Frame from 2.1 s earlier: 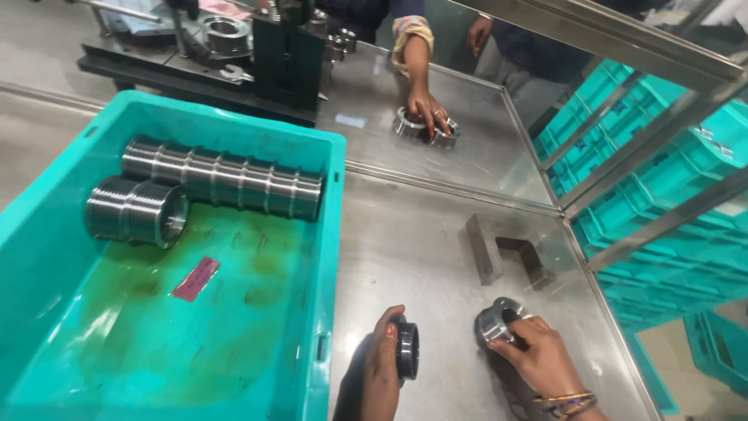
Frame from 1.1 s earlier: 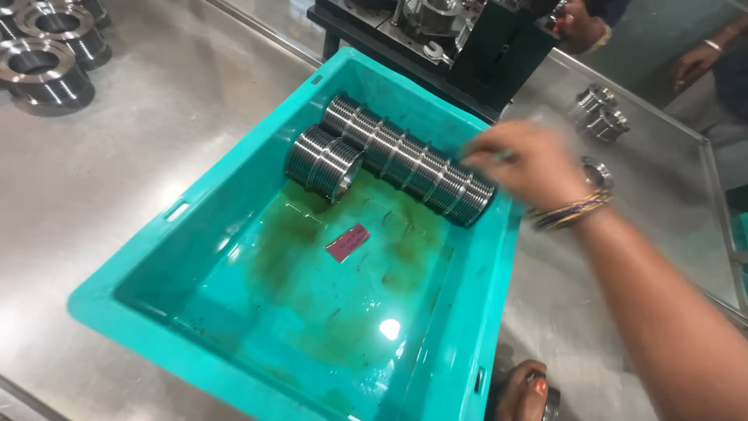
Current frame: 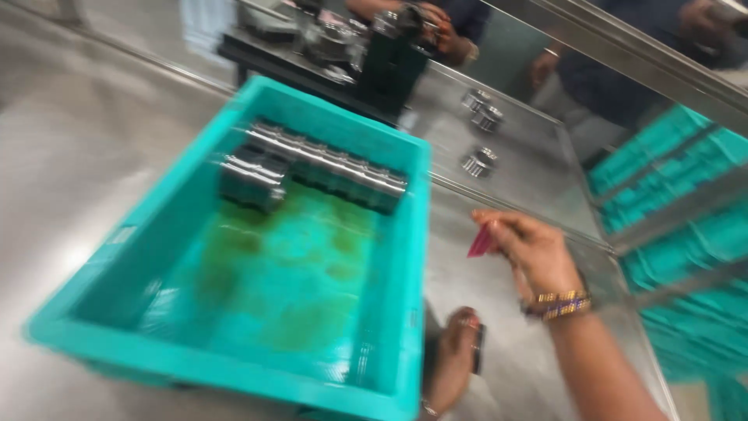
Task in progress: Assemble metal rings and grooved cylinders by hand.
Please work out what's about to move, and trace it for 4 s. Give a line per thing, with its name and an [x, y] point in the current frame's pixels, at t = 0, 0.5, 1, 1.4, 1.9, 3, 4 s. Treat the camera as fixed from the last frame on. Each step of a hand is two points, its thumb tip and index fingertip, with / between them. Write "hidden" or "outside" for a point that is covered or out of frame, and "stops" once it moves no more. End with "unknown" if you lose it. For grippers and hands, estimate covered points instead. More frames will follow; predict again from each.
pink paper tag: [482, 240] [542, 338] [548, 342] [548, 345] [541, 347] [336, 285] [336, 285]
grooved steel pulley: [269, 184] [269, 184] [269, 184] [269, 184] [269, 184] [273, 177] [534, 293]
left hand: [471, 322]/[474, 315] [471, 314]/[480, 314] [470, 313]/[477, 312] [472, 312]/[477, 312] [470, 313]/[475, 310] [470, 305]/[471, 301] [465, 308]/[472, 306]
right hand: [495, 229]/[483, 223] [574, 343]/[576, 322] [583, 344]/[586, 324] [583, 344]/[584, 327] [578, 345]/[580, 327] [293, 193]/[274, 156] [551, 274]/[551, 257]

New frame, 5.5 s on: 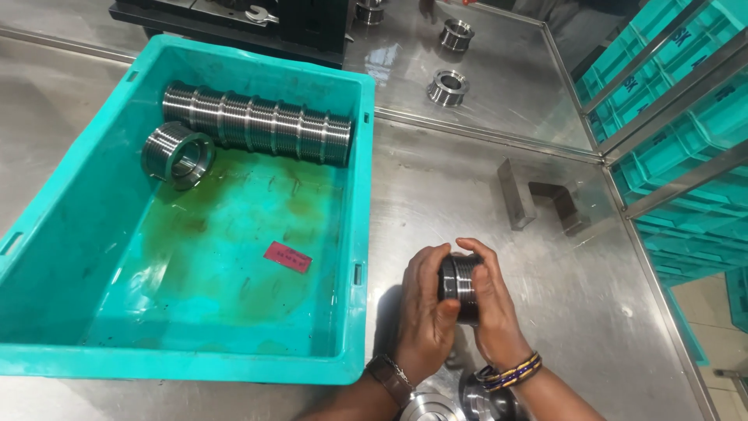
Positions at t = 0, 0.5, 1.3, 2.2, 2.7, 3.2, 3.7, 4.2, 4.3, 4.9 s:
black ring-shaped plug gauge: [446, 288] [435, 276] [435, 285] [440, 287] [439, 288] [450, 281] [453, 284] [450, 294] [445, 293] [425, 289]
grooved steel pulley: [466, 289] [460, 279] [547, 221] [547, 216] [509, 189] [452, 101] [470, 105] stops
grooved steel pulley: [179, 156] [179, 156] [179, 156] [179, 156] [179, 156] [179, 156] [168, 149] [299, 155] [379, 162] [457, 277]
left hand: [451, 302]/[442, 246] [433, 273]/[434, 251] [414, 260]/[429, 251] [424, 264]/[433, 254] [424, 266]/[433, 255] [456, 274]/[450, 266] [444, 261]/[440, 255] [438, 263]/[444, 262] [432, 265]/[442, 265] [403, 274]/[424, 255]
right hand: [479, 269]/[461, 243] [465, 284]/[465, 249] [522, 237]/[550, 222] [524, 243]/[549, 223] [507, 212]/[514, 198] [445, 114]/[460, 100] [177, 166]/[121, 113] [277, 158]/[277, 127] [354, 151]/[364, 109] [456, 308]/[468, 281]

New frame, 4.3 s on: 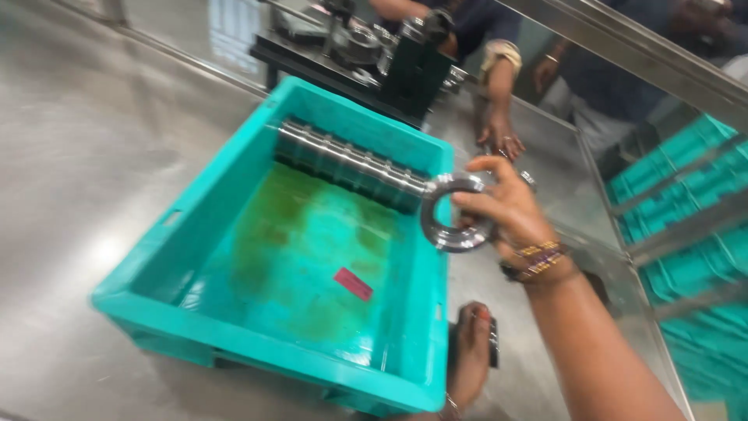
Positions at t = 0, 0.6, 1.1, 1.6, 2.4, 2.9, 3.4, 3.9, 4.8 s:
black ring-shaped plug gauge: [491, 341] [480, 331] [484, 330] [515, 338] [492, 336] [491, 339] [495, 341] [493, 344] [478, 359]
grooved steel pulley: [458, 213] [505, 328] [505, 337] [516, 349] [567, 335] [579, 306] [581, 288] [582, 315] [481, 176]
left hand: [485, 312]/[488, 316] [466, 312]/[478, 301] [484, 324]/[488, 303] [513, 342]/[513, 299] [475, 311]/[483, 299] [481, 314]/[480, 306] [487, 318]/[485, 308] [487, 318]/[487, 310] [469, 352]/[469, 341]
right hand: [461, 199]/[470, 169] [512, 352]/[526, 329] [517, 347]/[515, 304] [550, 331]/[516, 309] [551, 339]/[585, 316] [561, 314]/[589, 302] [553, 305]/[583, 279] [568, 336]/[585, 321] [475, 185]/[485, 179]

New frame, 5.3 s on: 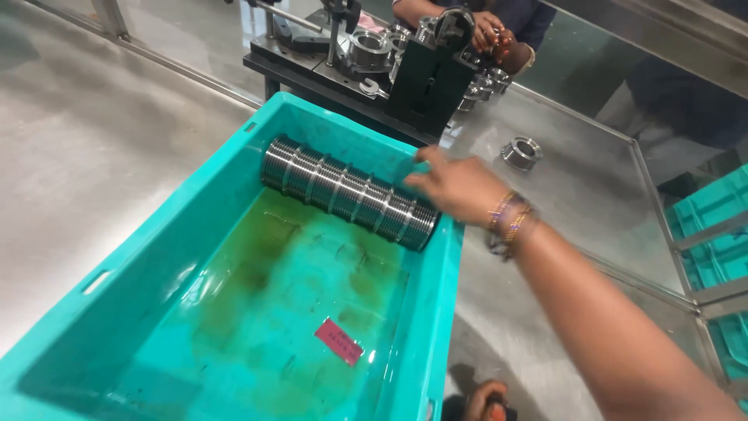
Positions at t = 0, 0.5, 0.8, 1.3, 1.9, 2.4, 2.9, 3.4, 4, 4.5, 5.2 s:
black ring-shaped plug gauge: [505, 414] outside outside outside [500, 414] outside outside outside [511, 416] outside outside
grooved steel pulley: [420, 228] [397, 277] [389, 281] [537, 298] [519, 410] outside outside outside [635, 408] [633, 364] [646, 404]
left hand: [503, 399]/[507, 386] [514, 396]/[520, 385] [522, 402]/[523, 392] [489, 388]/[502, 376] [489, 400]/[506, 375] outside/[530, 384] outside/[564, 402] outside/[569, 408] [492, 382]/[506, 370] [485, 389]/[500, 371] [494, 387]/[503, 373]
right hand: [410, 180]/[421, 161] [390, 316]/[375, 278] [368, 293]/[369, 280] [580, 299]/[559, 272] outside outside/[539, 386] outside/[561, 390] outside/[564, 392] [611, 415]/[663, 384] [637, 359]/[660, 341] [609, 404]/[644, 416]

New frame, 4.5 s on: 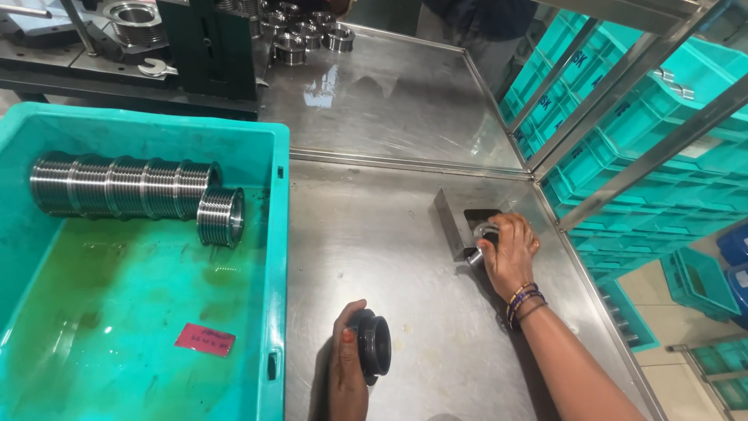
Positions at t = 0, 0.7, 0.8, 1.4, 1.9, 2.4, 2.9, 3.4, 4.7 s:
black ring-shaped plug gauge: [373, 345] [376, 343] [378, 342] [391, 337] [422, 340] [399, 343] [369, 345] [366, 354] [360, 374]
grooved steel pulley: [483, 244] [499, 271] [500, 291] [395, 157] [383, 145] [369, 130] [369, 130] [369, 130] hidden
grooved steel pulley: [221, 218] [221, 218] [221, 218] [221, 218] [221, 218] [208, 233] [331, 233] [386, 337] [393, 365]
left hand: [340, 326]/[363, 301] [346, 320]/[366, 302] [348, 321]/[367, 302] [371, 324]/[379, 304] [413, 336]/[414, 319] [379, 319]/[385, 305] [336, 328]/[357, 308] [329, 343]/[352, 315] [356, 398]/[360, 326]
right hand: [476, 240]/[491, 218] [470, 285]/[497, 282] [478, 307]/[503, 306] [392, 172]/[402, 159] [300, 129]/[307, 115] [219, 258]/[206, 237] [337, 209]/[353, 200] [398, 349]/[414, 348] [397, 355]/[390, 322]

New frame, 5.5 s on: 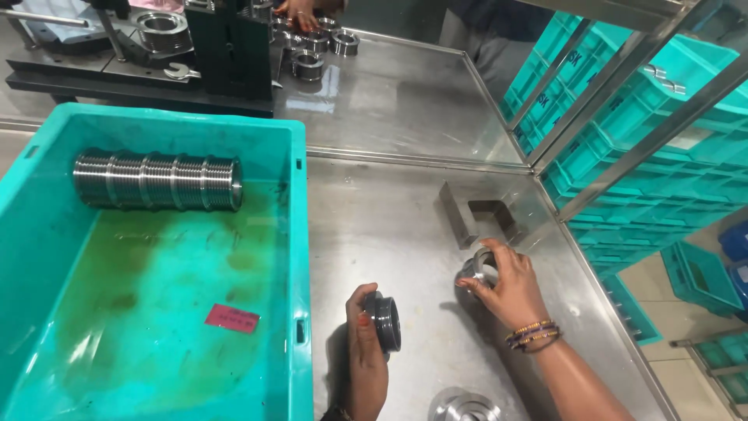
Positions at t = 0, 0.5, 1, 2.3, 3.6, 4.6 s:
black ring-shaped plug gauge: [385, 323] [390, 323] [392, 323] [424, 328] [400, 335] [382, 337]
grooved steel pulley: [478, 271] [493, 242] [492, 221] [356, 110] [365, 119] [365, 119]
grooved steel pulley: [222, 184] [222, 184] [222, 184] [222, 184] [220, 216] [411, 326]
left hand: [363, 314]/[376, 289] [367, 307]/[382, 290] [368, 307]/[383, 291] [425, 319]/[422, 313] [387, 311]/[391, 299] [365, 327]/[382, 301]
right hand: [459, 283]/[484, 241] [482, 241]/[500, 217] [474, 235]/[491, 223] [347, 115]/[352, 100] [226, 205]/[227, 180] [412, 356]/[429, 330]

